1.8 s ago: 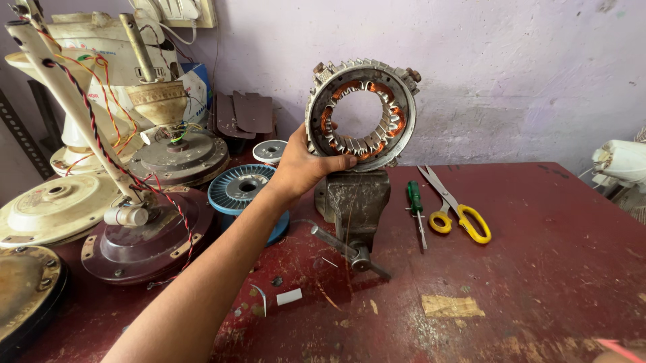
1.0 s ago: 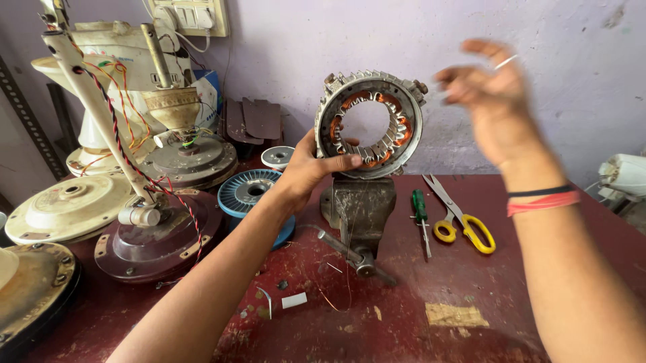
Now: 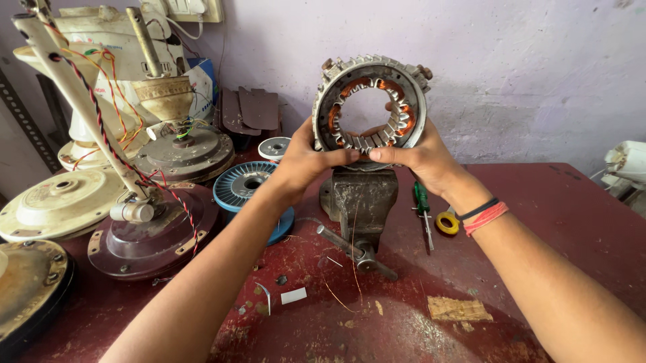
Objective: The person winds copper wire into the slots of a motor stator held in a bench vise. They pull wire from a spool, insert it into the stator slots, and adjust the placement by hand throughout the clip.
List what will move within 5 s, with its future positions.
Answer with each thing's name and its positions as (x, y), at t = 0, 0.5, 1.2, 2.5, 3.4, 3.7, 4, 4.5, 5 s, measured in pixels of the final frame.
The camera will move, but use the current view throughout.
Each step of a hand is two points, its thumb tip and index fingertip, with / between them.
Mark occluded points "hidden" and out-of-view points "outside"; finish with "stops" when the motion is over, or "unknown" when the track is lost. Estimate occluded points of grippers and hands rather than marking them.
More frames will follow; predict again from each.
thin copper wire strand: (354, 232) (354, 232) (343, 217) (353, 176) (357, 154) (354, 144) (374, 161) (373, 160) (368, 159)
left hand: (356, 157)/(343, 116) (300, 105)/(301, 69) (329, 203)/(375, 166) (355, 155)/(346, 157) (350, 143)/(336, 148) (296, 84)/(300, 107) (275, 85)/(317, 103) (349, 149)/(331, 104) (355, 148)/(335, 109)
right hand: (376, 157)/(384, 108) (420, 193)/(395, 167) (378, 246)/(358, 247) (376, 144)/(387, 121) (370, 170)/(369, 162) (377, 164)/(377, 162) (387, 161)/(389, 166) (385, 162)/(393, 167) (378, 166)/(383, 166)

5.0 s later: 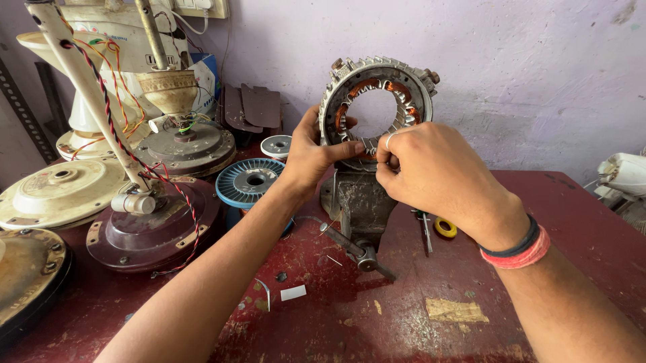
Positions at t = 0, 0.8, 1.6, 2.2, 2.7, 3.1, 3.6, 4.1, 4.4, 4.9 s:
thin copper wire strand: (376, 159) (380, 157) (379, 154) (377, 162) (378, 161) (377, 158) (375, 165) (378, 173) (379, 175) (378, 179)
left hand: (361, 148)/(342, 109) (359, 157)/(352, 118) (361, 158)/(350, 126) (361, 159)/(352, 131) (361, 158)/(351, 132) (359, 155)/(349, 126) stops
right hand: (384, 166)/(389, 167) (389, 156)/(388, 152) (385, 142)/(386, 140) (392, 165)/(388, 158) (388, 160)/(386, 154) (386, 155)/(386, 152) (389, 158)/(389, 158) (397, 173)/(397, 175) (395, 176)/(393, 177) (391, 184)/(394, 181)

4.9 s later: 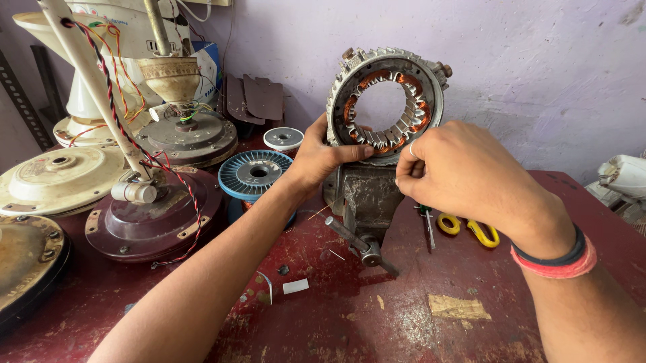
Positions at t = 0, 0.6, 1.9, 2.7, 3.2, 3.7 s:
thin copper wire strand: (386, 173) (334, 210) (334, 210) (334, 210) (348, 190) (346, 195)
right hand: (402, 178)/(404, 176) (448, 105)/(448, 64) (382, 155)/(383, 127) (387, 197)/(377, 177) (362, 211)/(352, 194) (354, 215)/(361, 215)

